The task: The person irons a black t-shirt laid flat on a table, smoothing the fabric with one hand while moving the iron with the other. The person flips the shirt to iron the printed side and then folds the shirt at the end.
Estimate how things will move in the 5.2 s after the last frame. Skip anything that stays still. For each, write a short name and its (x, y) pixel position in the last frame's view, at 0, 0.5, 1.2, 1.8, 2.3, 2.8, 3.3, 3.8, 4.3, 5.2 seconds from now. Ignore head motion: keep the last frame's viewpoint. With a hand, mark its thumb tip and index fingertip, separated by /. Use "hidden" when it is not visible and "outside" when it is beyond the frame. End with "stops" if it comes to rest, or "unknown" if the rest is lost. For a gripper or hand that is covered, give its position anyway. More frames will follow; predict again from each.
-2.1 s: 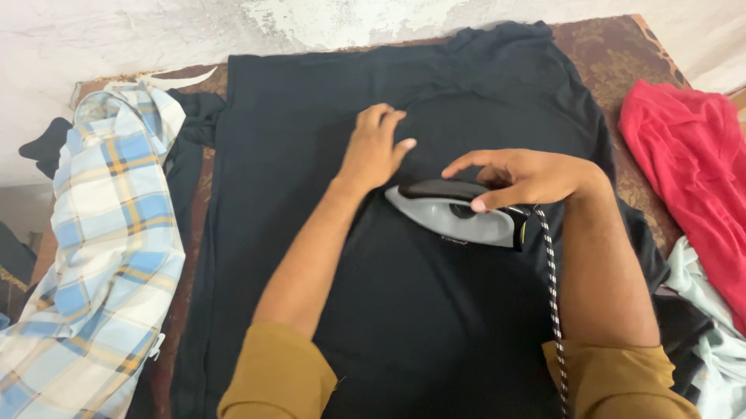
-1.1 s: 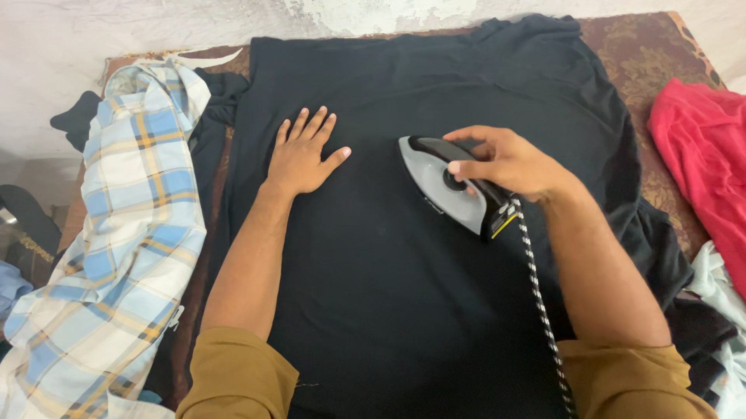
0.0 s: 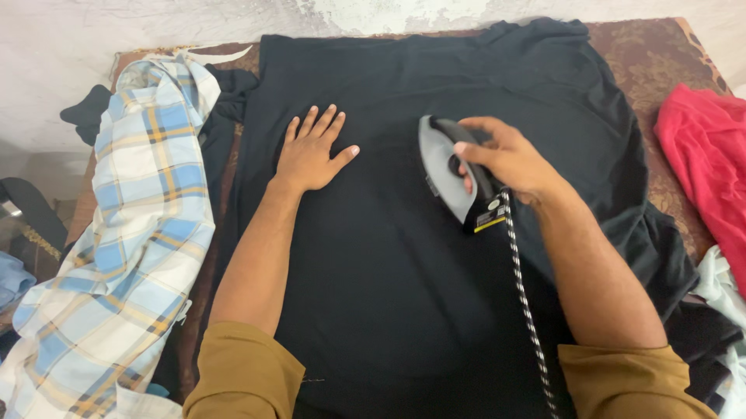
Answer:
grey and black clothes iron: (460, 172) (451, 296) (427, 204) (413, 270) (478, 168) (414, 333) (418, 280) (426, 272) (496, 182) (699, 193)
right hand: (458, 148)/(456, 125) (479, 296)/(424, 280) (424, 190)/(413, 162) (421, 272)/(384, 246) (474, 146)/(470, 124) (439, 345)/(389, 323) (432, 286)/(399, 262) (441, 272)/(408, 247) (509, 164)/(507, 131) (703, 150)/(713, 138)

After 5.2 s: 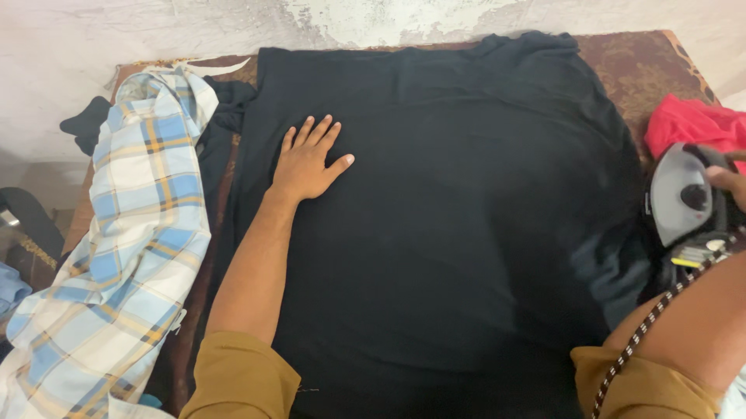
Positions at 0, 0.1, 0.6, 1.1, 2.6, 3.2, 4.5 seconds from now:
grey and black clothes iron: (690, 200) (690, 208) (687, 192) (689, 198) (714, 222) stops
black t-shirt with purple print: (434, 230) (434, 230) (445, 237) (487, 282) (432, 257) (441, 274) outside
left hand: (350, 159)/(335, 124) (349, 159)/(335, 124) (345, 153)/(340, 148) (422, 288)/(423, 281) (313, 236)/(291, 190) (384, 266)/(396, 246) (151, 29)/outside
right hand: (695, 159)/(704, 147) (705, 176)/(710, 163) (703, 159)/(702, 143) (699, 174)/(713, 157) (529, 167)/(544, 138) (463, 174)/(435, 122) (577, 189)/(582, 147)

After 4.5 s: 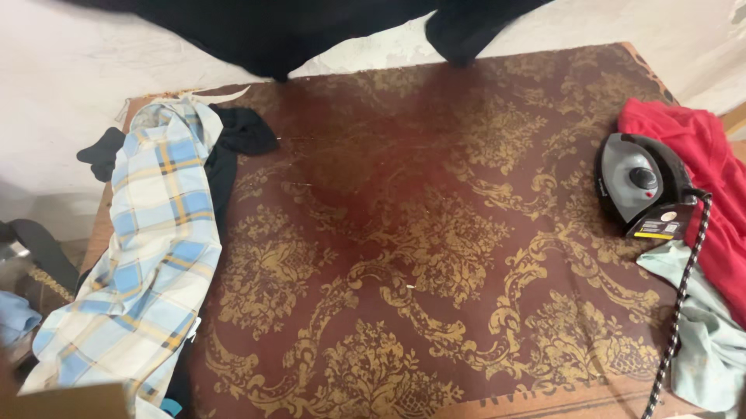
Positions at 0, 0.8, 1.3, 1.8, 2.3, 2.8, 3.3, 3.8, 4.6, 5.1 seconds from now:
grey and black clothes iron: (642, 183) (642, 183) (691, 169) (463, 241) (411, 174) (422, 145) (492, 134) (440, 225) (433, 192) (429, 266)
black t-shirt with purple print: (315, 21) (405, 225) stops
left hand: (137, 61)/(116, 11) (365, 329)/(369, 309) (516, 306)/(529, 239) (390, 189)/(379, 177) (320, 167)/(299, 145) (322, 173)/(292, 144) stops
right hand: (548, 180)/(549, 140) (676, 181)/(708, 152) (691, 150)/(729, 100) (468, 239)/(458, 194) (412, 165)/(406, 135) (430, 132)/(414, 108) (503, 105)/(506, 85) (461, 219)/(422, 200) (439, 184)/(417, 164) (451, 257)/(409, 247)

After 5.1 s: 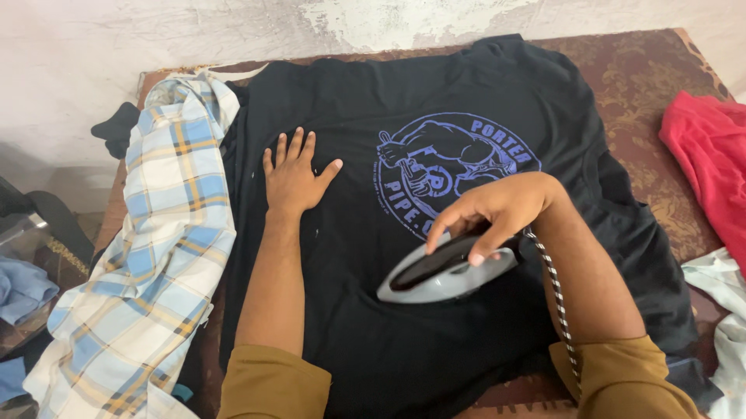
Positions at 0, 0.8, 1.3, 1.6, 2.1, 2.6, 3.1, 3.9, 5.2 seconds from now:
grey and black clothes iron: (449, 270) (445, 304) (417, 262) (442, 312) (449, 305) (449, 305) (449, 305) (449, 305) (419, 311)
black t-shirt with purple print: (422, 223) (422, 223) (422, 223) (422, 223) (422, 223) (422, 223) (422, 220) (421, 203) (421, 217)
left hand: (338, 164)/(308, 133) (335, 163)/(308, 132) (335, 161)/(307, 131) (335, 162)/(308, 132) (336, 162)/(309, 132) (332, 168)/(292, 137) (329, 128)/(304, 119) (337, 94)/(318, 74) (320, 147)/(298, 124)
right hand: (474, 263)/(430, 249) (472, 294)/(426, 289) (440, 265)/(399, 248) (462, 307)/(414, 291) (539, 172)/(550, 147) (562, 178)/(598, 152) (553, 88)/(570, 85) (533, 32)/outside (448, 314)/(391, 296)

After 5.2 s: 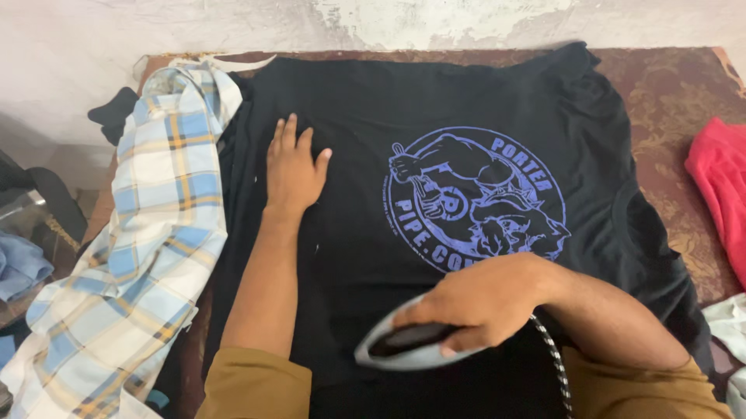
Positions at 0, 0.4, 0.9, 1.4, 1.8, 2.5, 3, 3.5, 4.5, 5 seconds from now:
grey and black clothes iron: (420, 335) (434, 253) (448, 225) (446, 233) (483, 174) (476, 216) (469, 201) (461, 180) (456, 172) (452, 171)
left hand: (330, 155)/(309, 130) (319, 158)/(302, 131) (320, 158)/(302, 131) (320, 161)/(302, 132) (320, 161)/(302, 132) (319, 159)/(301, 131) (346, 166)/(330, 137) (394, 189)/(386, 153) (405, 120)/(409, 101) (394, 103)/(392, 84)
right hand: (451, 358)/(391, 331) (428, 240)/(393, 210) (449, 200)/(435, 174) (451, 225)/(426, 192) (488, 151)/(491, 125) (483, 204)/(455, 180) (469, 179)/(452, 154) (457, 147)/(453, 126) (452, 136)/(442, 120) (451, 132)/(461, 115)

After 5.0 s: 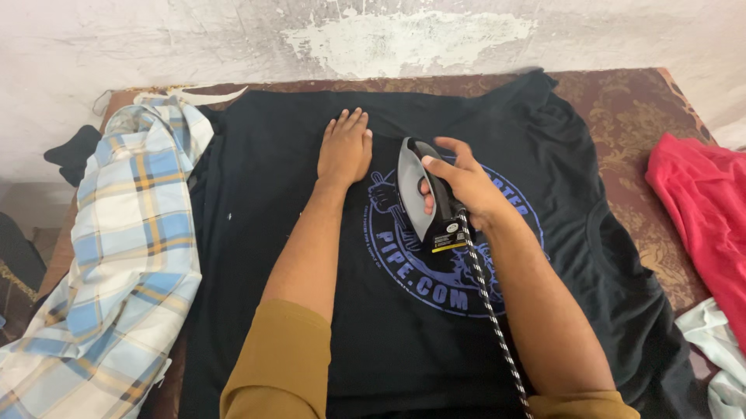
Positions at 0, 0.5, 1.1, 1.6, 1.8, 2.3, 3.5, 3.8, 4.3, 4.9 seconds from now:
grey and black clothes iron: (431, 194) (430, 200) (475, 207) (521, 203) (522, 223) (537, 204) (462, 207) (465, 260) (450, 233) (417, 227)
left hand: (369, 131)/(366, 112) (372, 137)/(380, 123) (380, 142)/(380, 124) (389, 150)/(381, 135) (389, 151)/(381, 133) (387, 149)/(379, 133) (382, 148)/(372, 145) (381, 148)/(372, 145) (377, 148)/(372, 147) (352, 128)/(345, 141)
right hand: (429, 162)/(437, 143) (428, 169)/(431, 156) (473, 181)/(467, 169) (523, 174)/(518, 160) (530, 198)/(515, 184) (543, 173)/(539, 159) (459, 179)/(455, 166) (470, 249)/(443, 236) (454, 215)/(439, 198) (409, 190)/(409, 183)

